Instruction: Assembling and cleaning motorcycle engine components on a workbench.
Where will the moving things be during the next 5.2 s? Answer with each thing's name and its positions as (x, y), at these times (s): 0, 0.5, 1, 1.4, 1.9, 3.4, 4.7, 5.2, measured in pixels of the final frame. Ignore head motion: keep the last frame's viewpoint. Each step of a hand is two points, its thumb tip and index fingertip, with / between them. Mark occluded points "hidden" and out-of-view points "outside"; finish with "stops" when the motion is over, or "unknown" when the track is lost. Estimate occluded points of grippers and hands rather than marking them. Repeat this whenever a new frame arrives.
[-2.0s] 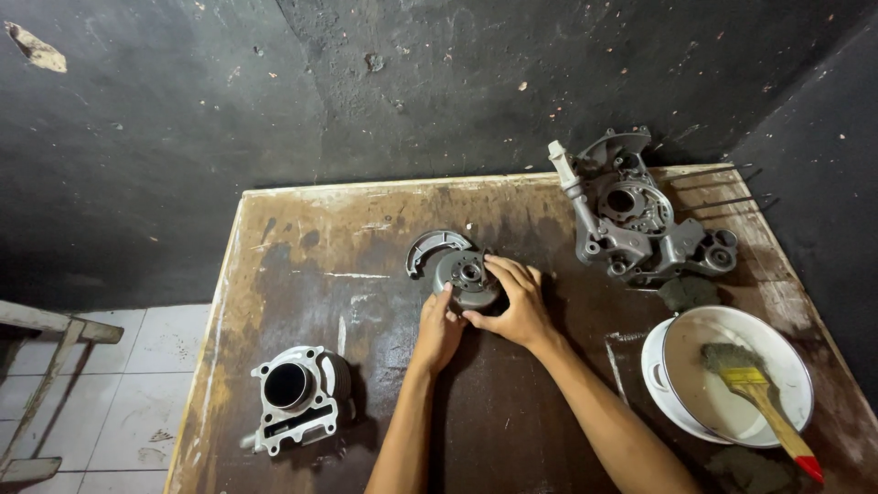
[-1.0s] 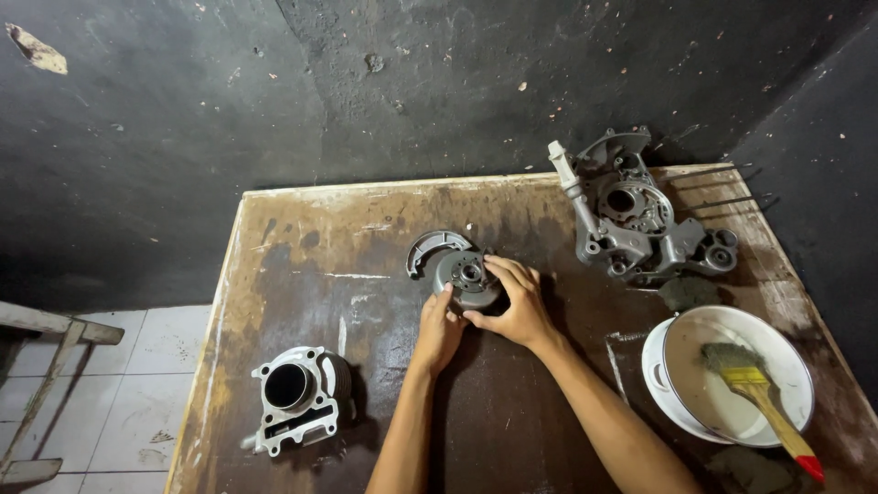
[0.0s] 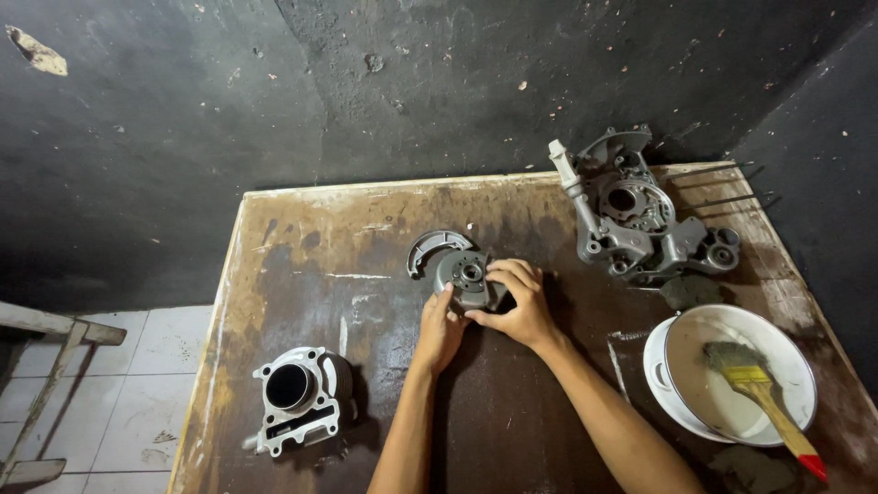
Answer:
thin metal hex key: (484, 279) (481, 266) (479, 252) (481, 252) (475, 258) (488, 285) (485, 283) (484, 272)
right hand: (470, 314)/(488, 279) (470, 314)/(484, 262) (473, 316)/(487, 264) (473, 317)/(488, 269) (474, 318)/(487, 264) (473, 315)/(490, 281) stops

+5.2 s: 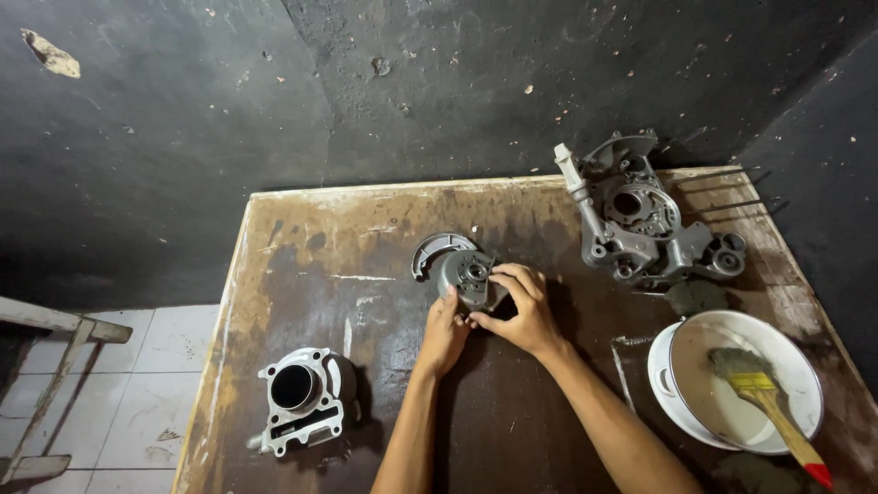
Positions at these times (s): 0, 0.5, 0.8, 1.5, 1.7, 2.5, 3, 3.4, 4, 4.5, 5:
round grey metal flywheel: (471, 280) (480, 285) (475, 285) (478, 285) (479, 285) (481, 286) stops
thin metal hex key: (488, 276) (491, 264) (493, 274) (487, 287) (490, 288) (487, 287) (497, 292) (493, 287) (485, 292) (496, 292) (489, 296)
left hand: (448, 288)/(471, 291) (484, 309)/(488, 321) (458, 292)/(480, 304) (451, 287)/(476, 288) (452, 287)/(473, 287) (458, 293)/(476, 294) (465, 295)/(480, 292) (465, 295)/(480, 294) (471, 295)/(481, 297) stops
right hand: (474, 317)/(491, 279) (479, 318)/(496, 269) (484, 311)/(498, 280) (489, 306)/(493, 285) (483, 311)/(496, 290) (483, 316)/(494, 288) (488, 312)/(501, 289) (488, 311)/(501, 287) (489, 310)/(494, 288) (489, 308)/(505, 285) (485, 305)/(497, 289)

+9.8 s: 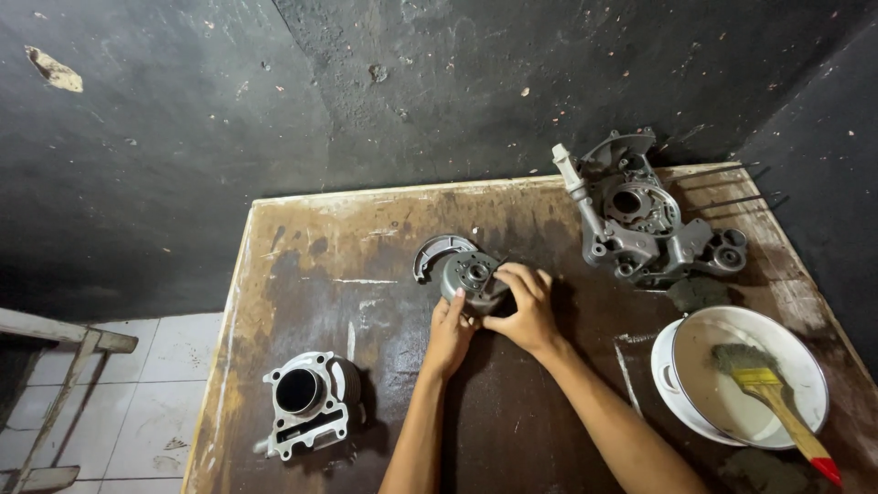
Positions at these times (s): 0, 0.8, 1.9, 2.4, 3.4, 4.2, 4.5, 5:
thin metal hex key: (490, 279) (477, 300) (486, 290) (481, 300) (490, 281) (487, 289) (492, 279) (482, 296)
right hand: (487, 317)/(496, 277) (484, 316)/(485, 291) (483, 315)/(491, 281) (477, 312)/(488, 292) (486, 318)/(496, 279) (484, 316)/(492, 285) (485, 317)/(496, 278) (484, 313)/(491, 289)

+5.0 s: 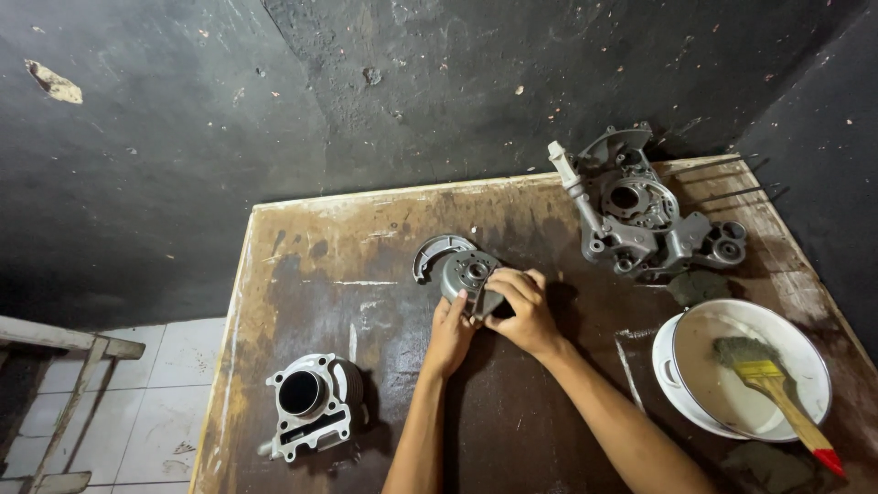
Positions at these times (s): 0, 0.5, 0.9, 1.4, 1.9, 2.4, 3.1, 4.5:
thin metal hex key: (480, 295) (491, 274) (488, 283) (477, 294) (486, 279) (487, 275) (475, 291) (485, 289)
left hand: (460, 292)/(471, 286) (460, 289)/(472, 282) (460, 291)/(471, 289) (458, 290)/(469, 288) (459, 289)/(469, 287) (460, 288)/(471, 281) (443, 283)/(474, 284) (472, 299)/(470, 287)
right hand: (483, 312)/(489, 287) (484, 315)/(496, 272) (485, 312)/(494, 282) (481, 313)/(486, 285) (481, 313)/(491, 275) (485, 313)/(493, 274) (481, 316)/(485, 282) (497, 295)/(497, 278)

